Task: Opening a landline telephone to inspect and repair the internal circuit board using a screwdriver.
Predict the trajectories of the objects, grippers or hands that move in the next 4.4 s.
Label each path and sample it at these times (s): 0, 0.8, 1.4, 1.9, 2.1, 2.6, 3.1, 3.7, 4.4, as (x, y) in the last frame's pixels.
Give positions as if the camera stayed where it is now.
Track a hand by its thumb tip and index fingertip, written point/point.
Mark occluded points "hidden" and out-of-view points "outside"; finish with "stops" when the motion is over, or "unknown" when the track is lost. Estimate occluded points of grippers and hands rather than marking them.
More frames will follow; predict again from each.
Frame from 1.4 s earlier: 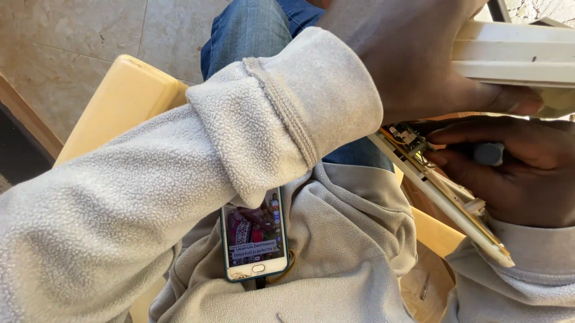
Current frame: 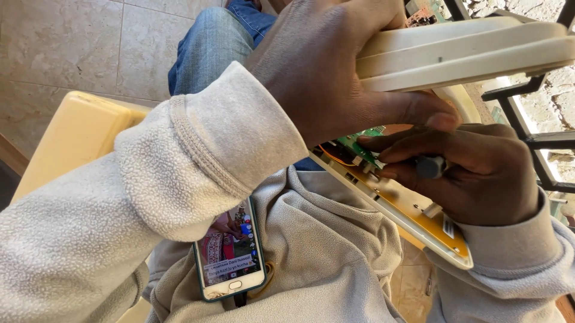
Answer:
cream telephone back cover: (436, 56) (446, 131) (435, 168) (423, 165) (417, 161) (414, 154) (409, 151) (395, 90) (428, 115)
telephone keypad panel with yellow board: (395, 205) (411, 240) (408, 259) (405, 253) (402, 251) (403, 245) (408, 238) (403, 174) (423, 217)
green circuit board: (361, 146) (379, 207) (378, 225) (374, 215) (370, 212) (370, 204) (371, 195) (356, 130) (369, 175)
gray-handled screwdriver: (430, 166) (450, 201) (448, 227) (448, 212) (443, 207) (447, 192) (453, 182) (422, 106) (428, 158)
left hand: (451, 119)/(387, 57) (405, 178)/(402, 104) (379, 222)/(450, 148) (379, 213)/(415, 135) (367, 216)/(401, 130) (363, 201)/(404, 122) (356, 206)/(402, 111) (340, 180)/(388, 81) (374, 163)/(407, 93)
right hand: (387, 173)/(391, 157) (404, 214)/(400, 198) (406, 240)/(403, 223) (403, 231)/(398, 212) (400, 229)/(403, 187) (401, 224)/(398, 182) (409, 219)/(401, 157) (400, 144)/(379, 122) (409, 197)/(394, 173)

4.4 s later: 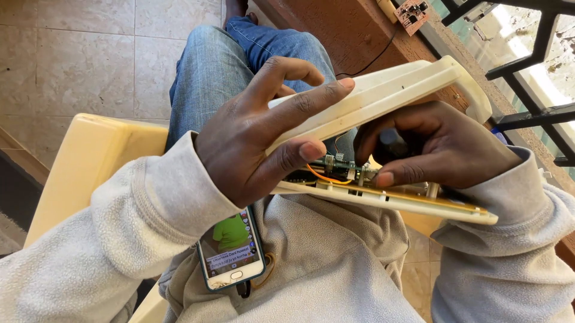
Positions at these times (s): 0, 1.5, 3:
cream telephone back cover: (359, 100) (361, 143) (365, 143)
telephone keypad panel with yellow board: (382, 197) (384, 249) (387, 251)
green circuit board: (340, 165) (333, 212) (339, 213)
gray-handled screwdriver: (392, 143) (384, 192) (392, 200)
left hand: (311, 149)/(345, 84) (301, 226)/(336, 147) (311, 232)/(344, 150)
right hand: (376, 182)/(364, 161) (374, 231)/(357, 201) (378, 235)/(363, 212)

